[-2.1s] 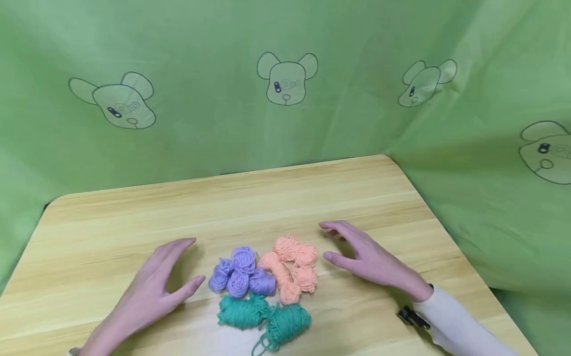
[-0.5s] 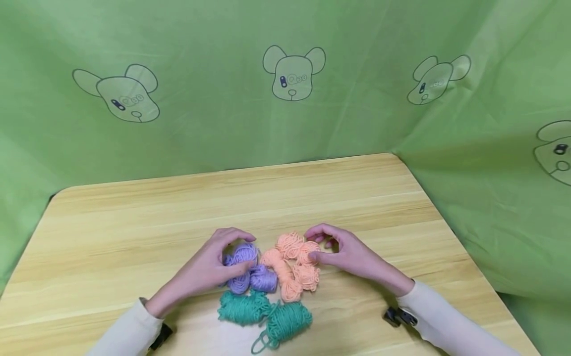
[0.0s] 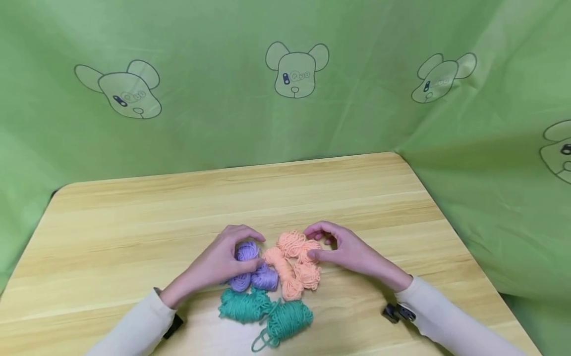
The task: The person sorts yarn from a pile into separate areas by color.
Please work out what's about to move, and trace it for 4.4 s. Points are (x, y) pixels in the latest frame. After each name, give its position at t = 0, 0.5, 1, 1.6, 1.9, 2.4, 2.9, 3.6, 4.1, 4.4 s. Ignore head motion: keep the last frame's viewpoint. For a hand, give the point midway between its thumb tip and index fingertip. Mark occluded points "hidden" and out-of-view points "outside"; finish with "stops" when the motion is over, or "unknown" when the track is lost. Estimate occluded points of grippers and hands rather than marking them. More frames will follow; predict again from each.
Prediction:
bunch of peach yarn: (299, 246) (299, 246) (299, 246) (299, 246) (299, 246) (295, 241) (290, 230) (278, 202) (269, 191) (268, 186)
right hand: (319, 243) (318, 245) (319, 246) (321, 245) (321, 245) (318, 238) (313, 228) (303, 202) (293, 190) (291, 185)

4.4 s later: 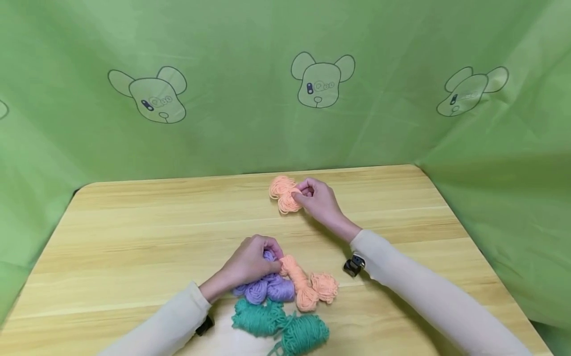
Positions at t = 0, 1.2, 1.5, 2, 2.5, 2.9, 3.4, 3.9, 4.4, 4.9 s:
right hand: (309, 194) (302, 191) (303, 191) (303, 189) (302, 185) (304, 181) (312, 183) (322, 194) (330, 205) (336, 227)

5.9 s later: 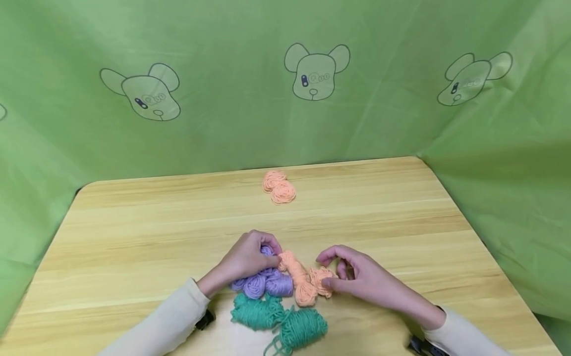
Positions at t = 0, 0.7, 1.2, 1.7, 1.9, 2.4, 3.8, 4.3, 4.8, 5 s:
long peach yarn skein: (299, 276) (298, 275) (297, 272) (295, 266) (294, 260) (290, 247) (265, 203) (261, 197) stops
left hand: (295, 259) (293, 257) (293, 255) (291, 250) (289, 245) (284, 232) (260, 196) (256, 189) (260, 187) (260, 186)
right hand: (334, 270) (338, 274) (341, 279) (343, 287) stops

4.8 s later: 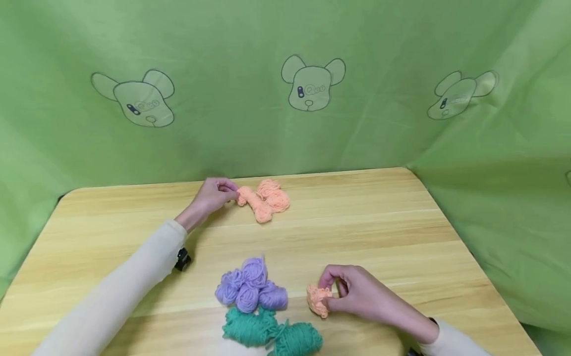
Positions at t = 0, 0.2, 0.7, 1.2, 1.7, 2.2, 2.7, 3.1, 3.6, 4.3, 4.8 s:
left hand: (253, 194) (253, 194) (255, 191) (255, 190) (249, 187) (238, 189) (239, 196) (234, 205) (228, 220) (233, 251) (244, 290)

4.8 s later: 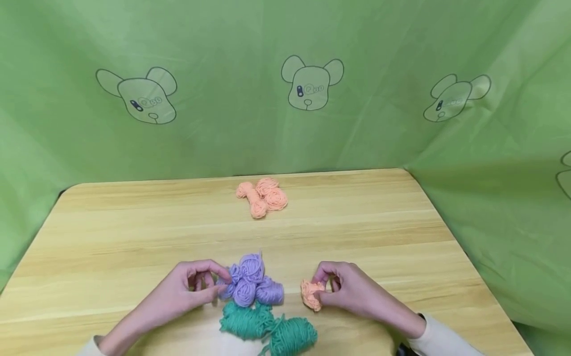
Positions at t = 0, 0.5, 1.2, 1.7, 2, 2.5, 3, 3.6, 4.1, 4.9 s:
small peach yarn skein: (312, 295) (313, 294) (312, 294) (313, 294) (315, 294) (314, 294) (312, 290) (314, 263) (309, 242) (304, 206)
left hand: (242, 284) (246, 303) (255, 319) stops
right hand: (329, 292) (328, 292) (329, 292) (329, 293) (331, 294) (330, 293) (328, 288) (330, 262) (328, 241) (321, 206)

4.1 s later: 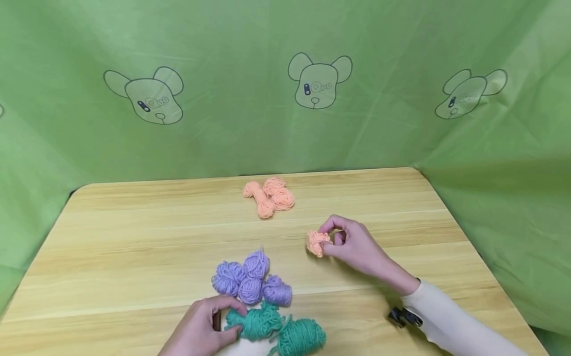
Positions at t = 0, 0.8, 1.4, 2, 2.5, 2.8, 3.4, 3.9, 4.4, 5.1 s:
small peach yarn skein: (317, 242) (311, 206) (307, 193) (301, 187) (295, 185) stops
right hand: (336, 242) (328, 205) (324, 191) (318, 185) (312, 182) (312, 182) (317, 181) (321, 185) (320, 205) (324, 242)

